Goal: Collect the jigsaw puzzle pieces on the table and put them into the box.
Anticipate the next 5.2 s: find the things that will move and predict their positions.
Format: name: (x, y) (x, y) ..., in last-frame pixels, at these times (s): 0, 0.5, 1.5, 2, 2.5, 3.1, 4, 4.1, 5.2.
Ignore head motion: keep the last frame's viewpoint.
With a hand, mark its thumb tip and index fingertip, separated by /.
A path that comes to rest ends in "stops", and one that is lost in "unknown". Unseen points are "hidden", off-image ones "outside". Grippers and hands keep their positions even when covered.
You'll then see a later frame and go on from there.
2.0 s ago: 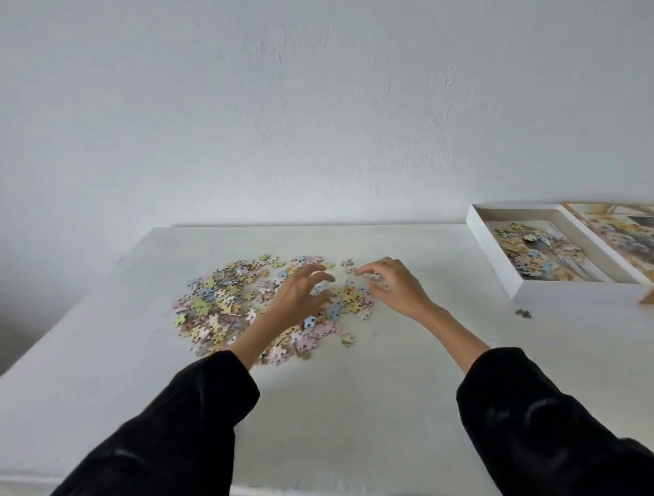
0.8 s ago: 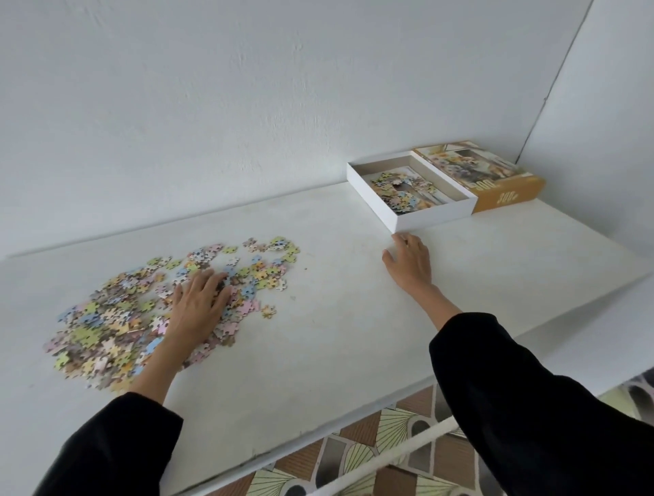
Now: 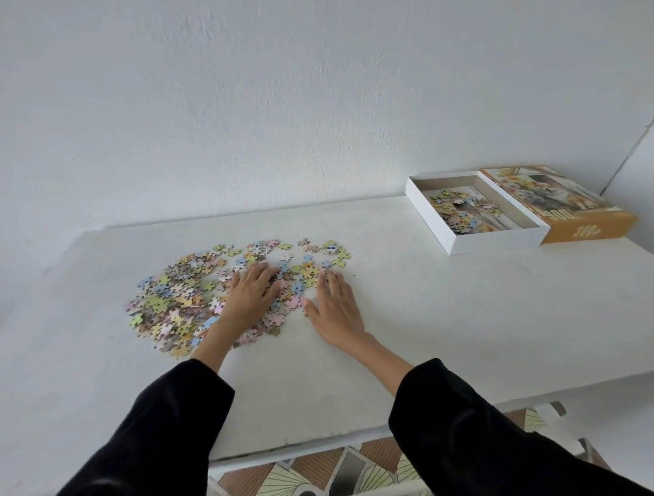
pile of jigsaw puzzle pieces: (225, 292) (235, 294) (234, 285) (236, 292) (245, 290) (250, 298) (241, 296) (242, 295) (243, 303)
left hand: (278, 280)/(277, 268) (219, 258)/(224, 250) (226, 339)/(220, 288) (178, 277)/(174, 265) (197, 278)/(180, 263) (236, 246)/(231, 240) (220, 272)/(220, 245) (231, 297)/(230, 253) (233, 279)/(231, 276)
right hand: (305, 297)/(324, 268) (277, 302)/(294, 263) (244, 340)/(253, 279) (283, 274)/(303, 242) (298, 273)/(310, 243) (262, 252)/(261, 241) (259, 273)/(265, 236) (255, 294)/(255, 246) (251, 274)/(251, 268)

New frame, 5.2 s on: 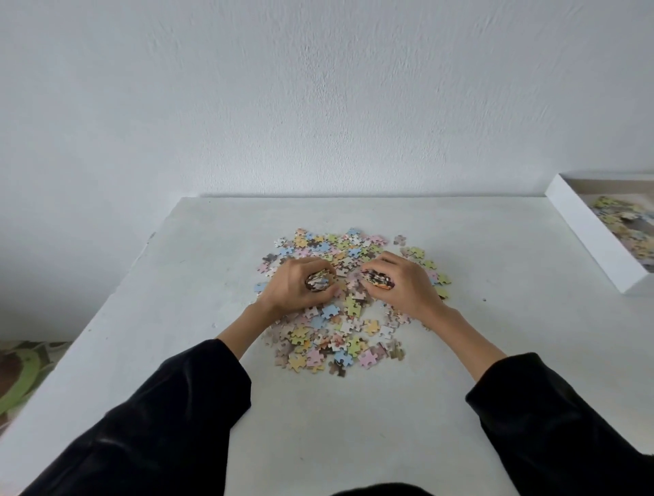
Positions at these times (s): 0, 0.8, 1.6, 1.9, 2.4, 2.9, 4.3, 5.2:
pile of jigsaw puzzle pieces: (342, 307) (340, 287) stops
handful of puzzle pieces: (320, 280) (325, 252) (420, 238) (519, 232) outside outside hidden hidden
handful of puzzle pieces: (379, 279) (383, 232) (486, 199) (596, 179) outside outside hidden hidden
left hand: (342, 284)/(336, 278) (348, 260)/(344, 259) (451, 245)/(453, 236) (546, 239)/(551, 231) outside outside outside (376, 282)/(372, 286)
right hand: (362, 280)/(358, 270) (363, 238)/(362, 226) (463, 206)/(461, 195) (567, 185)/(566, 173) outside outside/(648, 194) (642, 187)/(631, 187) (394, 264)/(386, 255)

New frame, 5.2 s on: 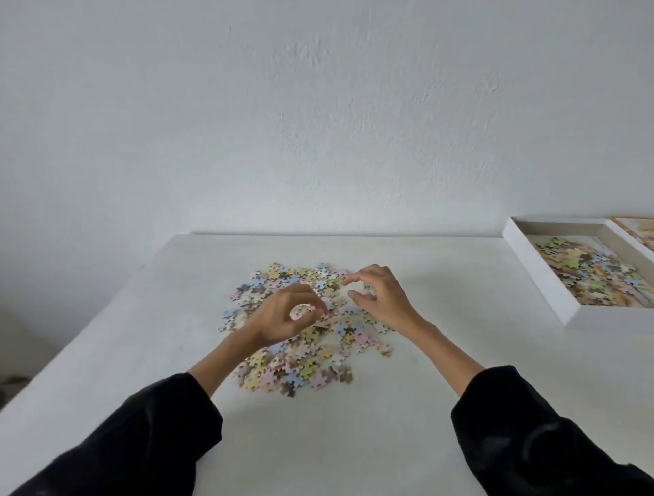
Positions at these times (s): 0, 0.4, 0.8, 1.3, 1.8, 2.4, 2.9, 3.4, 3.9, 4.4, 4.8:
pile of jigsaw puzzle pieces: (305, 329) (304, 329) (306, 332) (306, 338) (306, 338) (311, 351) (281, 313) stops
handful of puzzle pieces: hidden hidden hidden hidden hidden (269, 307) (284, 279) (360, 267) (482, 263) (576, 264) (620, 276)
handful of puzzle pieces: hidden hidden hidden hidden hidden (318, 303) (337, 271) (407, 242) (516, 230) (606, 234) (608, 245)
left hand: (325, 307)/(327, 312) (274, 307)/(268, 283) (276, 272)/(270, 254) (277, 301)/(289, 275) (283, 350)/(287, 284) (283, 311)/(280, 300) (302, 284)/(299, 276) (378, 273)/(377, 264) (498, 270)/(497, 263) (601, 273)/(590, 264) (651, 285)/(635, 277)
right hand: (348, 293)/(342, 285) (332, 301)/(347, 281) (330, 281)/(337, 263) (300, 308)/(307, 281) (292, 340)/(301, 283) (303, 310)/(305, 298) (322, 277)/(322, 269) (393, 248)/(392, 241) (502, 235)/(502, 228) (587, 236)/(586, 229) (593, 244)/(589, 242)

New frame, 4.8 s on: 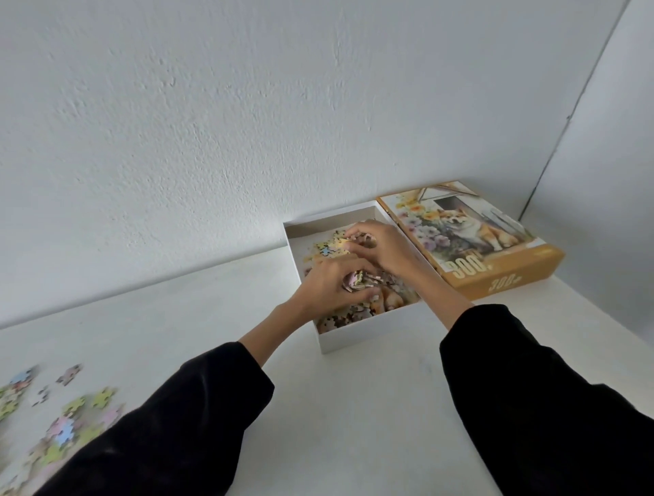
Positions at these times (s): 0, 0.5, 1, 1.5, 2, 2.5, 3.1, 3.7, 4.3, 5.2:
pile of jigsaw puzzle pieces: (41, 430) (41, 430) (41, 430) (41, 430) (41, 430) outside (35, 453) (42, 442) outside outside
handful of puzzle pieces: hidden hidden hidden hidden hidden hidden hidden outside outside (172, 358)
handful of puzzle pieces: hidden hidden hidden hidden hidden hidden hidden (12, 453) (16, 431) (220, 288)
left hand: (382, 287)/(377, 275) (377, 292)/(373, 286) (319, 306)/(321, 302) (96, 430)/(119, 417) outside outside outside outside outside (185, 353)/(192, 342)
right hand: (343, 245)/(344, 240) (346, 244)/(343, 245) (293, 239)/(288, 240) (97, 339)/(85, 347) outside/(48, 411) outside outside outside/(16, 435) outside (196, 303)/(196, 284)

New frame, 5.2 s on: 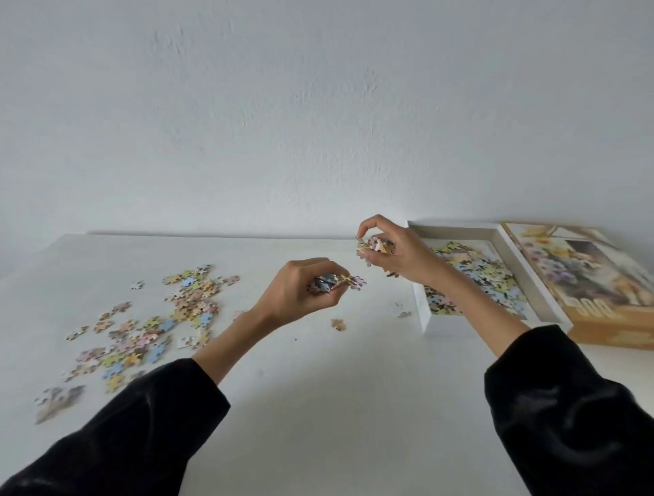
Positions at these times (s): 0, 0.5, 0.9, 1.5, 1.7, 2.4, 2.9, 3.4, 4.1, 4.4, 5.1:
pile of jigsaw puzzle pieces: (148, 327) (148, 327) (148, 327) (148, 327) (148, 327) (148, 327) (148, 327) (148, 327) (148, 327) (177, 328) (177, 331)
handful of puzzle pieces: (333, 283) (462, 265) (492, 274) hidden hidden hidden hidden hidden hidden hidden hidden
handful of puzzle pieces: (377, 246) (471, 228) (481, 232) hidden hidden hidden hidden hidden hidden hidden hidden
left hand: (345, 283)/(347, 278) (481, 267)/(476, 260) (506, 275)/(504, 271) (498, 298)/(499, 286) (474, 282)/(495, 285) (377, 282)/(391, 285) (226, 301)/(231, 287) (218, 308)/(224, 286) (218, 308)/(223, 286) (217, 306)/(223, 286) (153, 301)/(165, 279)
right hand: (357, 252)/(360, 238) (453, 233)/(453, 222) (466, 236)/(465, 226) (468, 233)/(462, 233) (467, 234)/(460, 232) (420, 247)/(412, 241) (362, 296)/(364, 276) (367, 306)/(391, 291) (278, 324)/(294, 302) (222, 337)/(231, 312) (187, 323)/(199, 294)

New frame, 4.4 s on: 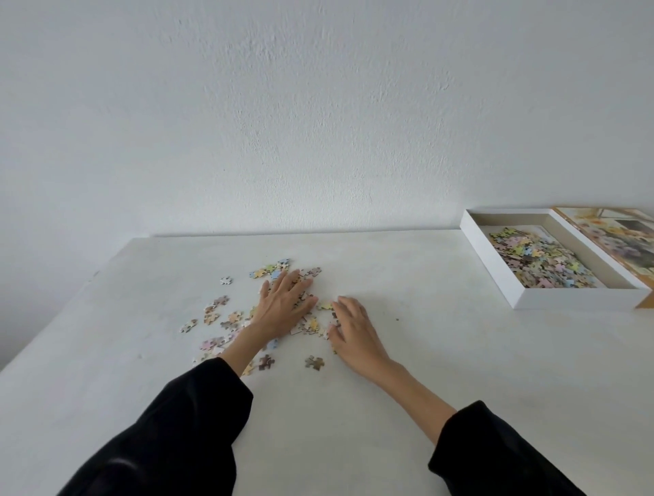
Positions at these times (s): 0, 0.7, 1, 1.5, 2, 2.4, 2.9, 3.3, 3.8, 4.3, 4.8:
pile of jigsaw puzzle pieces: (271, 319) (270, 322) (282, 317) (283, 320) (274, 320) (271, 321) (277, 315) (281, 309) (281, 303) (277, 307) (283, 304)
left hand: (314, 295)/(310, 277) (261, 291)/(253, 274) (267, 265)/(267, 254) (264, 257)/(271, 257) (245, 276)/(250, 269) (206, 348)/(208, 299) (261, 359)/(233, 295) (275, 356)/(247, 288) (275, 334)/(254, 280) (276, 337)/(261, 283) (274, 339)/(259, 273)
right hand: (331, 321)/(330, 299) (296, 310)/(297, 284) (308, 272)/(306, 254) (300, 272)/(294, 258) (272, 285)/(269, 268) (310, 353)/(322, 292) (279, 355)/(311, 289) (293, 304)/(311, 267) (293, 336)/(297, 278) (276, 296)/(277, 281) (289, 339)/(287, 275)

